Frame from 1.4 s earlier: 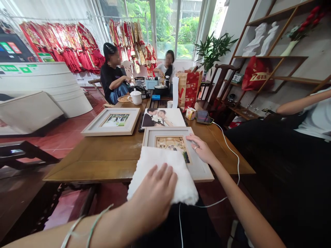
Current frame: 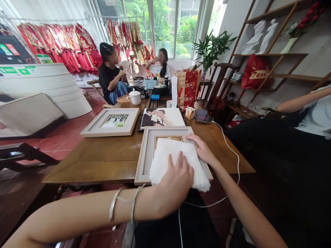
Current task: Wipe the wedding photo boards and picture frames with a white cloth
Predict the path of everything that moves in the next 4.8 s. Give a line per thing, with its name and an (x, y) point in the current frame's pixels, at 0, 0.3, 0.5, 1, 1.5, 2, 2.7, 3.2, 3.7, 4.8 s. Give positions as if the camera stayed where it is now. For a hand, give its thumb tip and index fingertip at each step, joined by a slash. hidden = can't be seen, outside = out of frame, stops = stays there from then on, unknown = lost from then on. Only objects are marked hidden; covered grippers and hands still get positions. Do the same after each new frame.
white cloth: (178, 164) (188, 182) (189, 181) (180, 169) (172, 124) (171, 144) (160, 138) (163, 133) (140, 172) (141, 154)
left hand: (187, 178)/(189, 165) (204, 196)/(204, 179) (205, 191)/(207, 176) (187, 177)/(193, 166) (177, 132)/(182, 131) (172, 154)/(179, 153) (167, 144)/(172, 138) (167, 141)/(173, 133) (150, 186)/(158, 169) (139, 168)/(155, 151)

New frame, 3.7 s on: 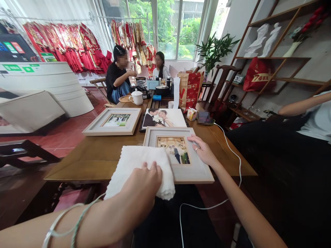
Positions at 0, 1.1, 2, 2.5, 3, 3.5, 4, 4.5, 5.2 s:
white cloth: (142, 172) (143, 153) (148, 131) (145, 150) (158, 161) (160, 134) (166, 181) (163, 143) (175, 153)
left hand: (151, 186)/(160, 169) (141, 168)/(157, 152) (146, 141)/(154, 129) (142, 164)/(156, 147) (159, 178)/(171, 155) (162, 143)/(169, 131) (161, 202)/(182, 173) (164, 152)/(173, 138) (173, 165)/(190, 158)
right hand: (193, 146)/(186, 140) (193, 146)/(186, 140) (194, 146)/(187, 140) (194, 145)/(187, 140) (194, 146)/(187, 140) (194, 145)/(188, 137) (194, 145)/(189, 137) (194, 146)/(187, 136) (194, 147)/(190, 132)

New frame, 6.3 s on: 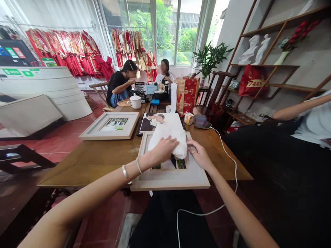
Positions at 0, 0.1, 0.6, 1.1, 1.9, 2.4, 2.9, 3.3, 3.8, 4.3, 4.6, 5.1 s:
white cloth: (169, 141) (169, 150) (185, 192) (166, 167) (170, 155) (145, 159) (144, 137) (134, 178) (144, 140) (141, 147) (136, 176) (145, 138)
left hand: (170, 150)/(179, 145) (171, 158)/(180, 152) (200, 208)/(208, 196) (173, 178)/(184, 166) (173, 167)/(184, 156) (152, 168)/(163, 156) (143, 146)/(157, 136) (123, 200)/(156, 173) (142, 150)/(155, 137) (135, 161)/(154, 144) (124, 200)/(156, 171) (143, 149)/(156, 135)
right hand: (190, 150)/(185, 146) (190, 150)/(187, 147) (190, 150)/(185, 146) (190, 150)/(184, 145) (190, 150)/(185, 141) (190, 151)/(184, 141) (190, 151)/(183, 142) (190, 152)/(179, 143) stops

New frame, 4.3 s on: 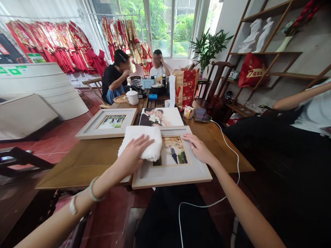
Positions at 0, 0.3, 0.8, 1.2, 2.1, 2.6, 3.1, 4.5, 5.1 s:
white cloth: (141, 143) (138, 173) (144, 135) (140, 144) (142, 136) (137, 158) (149, 162) (165, 172) (165, 134)
left hand: (136, 158)/(153, 141) (126, 199)/(157, 167) (143, 146)/(155, 131) (133, 160)/(152, 141) (144, 144)/(155, 133) (139, 169)/(155, 155) (150, 179)/(164, 156) (170, 183)/(178, 162) (167, 143)/(176, 129)

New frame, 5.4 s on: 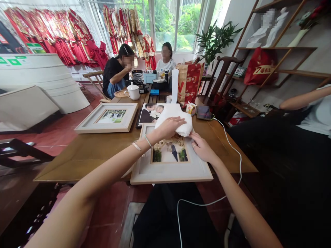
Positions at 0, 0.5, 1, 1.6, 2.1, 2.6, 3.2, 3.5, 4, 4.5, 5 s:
white cloth: (173, 120) (172, 142) (169, 166) (173, 157) (150, 166) (145, 129) (140, 175) (142, 151) (142, 130) (143, 167) (153, 127)
left hand: (174, 129)/(185, 123) (174, 154)/(185, 143) (170, 185)/(185, 164) (178, 173)/(188, 155) (152, 184)/(169, 162) (147, 140)/(157, 127) (137, 198)/(160, 169) (141, 169)/(157, 148) (142, 142)/(155, 131) (144, 189)/(162, 161) (154, 137)/(165, 126)
right hand: (193, 144)/(182, 136) (192, 144)/(189, 142) (192, 143)/(182, 137) stops

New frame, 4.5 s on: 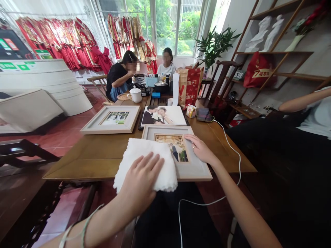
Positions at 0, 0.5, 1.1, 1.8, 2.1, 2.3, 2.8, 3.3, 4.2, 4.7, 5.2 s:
white cloth: (146, 165) (155, 128) (163, 174) (175, 125) (171, 132) (177, 154) (172, 166) (157, 134) (141, 160) (151, 127) (173, 162)
left hand: (147, 187)/(164, 160) (156, 138)/(167, 127) (162, 193)/(178, 167) (174, 133)/(184, 132) (173, 143)/(179, 139) (184, 166)/(186, 158) (182, 180)/(188, 166) (167, 144)/(171, 134) (143, 177)/(161, 156) (153, 138)/(166, 130) (173, 178)/(191, 161)
right hand: (193, 146)/(182, 137) (193, 146)/(182, 137) (193, 145)/(182, 137) (193, 145)/(183, 139) (193, 144)/(185, 139) (192, 142)/(184, 139) (190, 140)/(184, 138) (189, 143)/(183, 137) stops

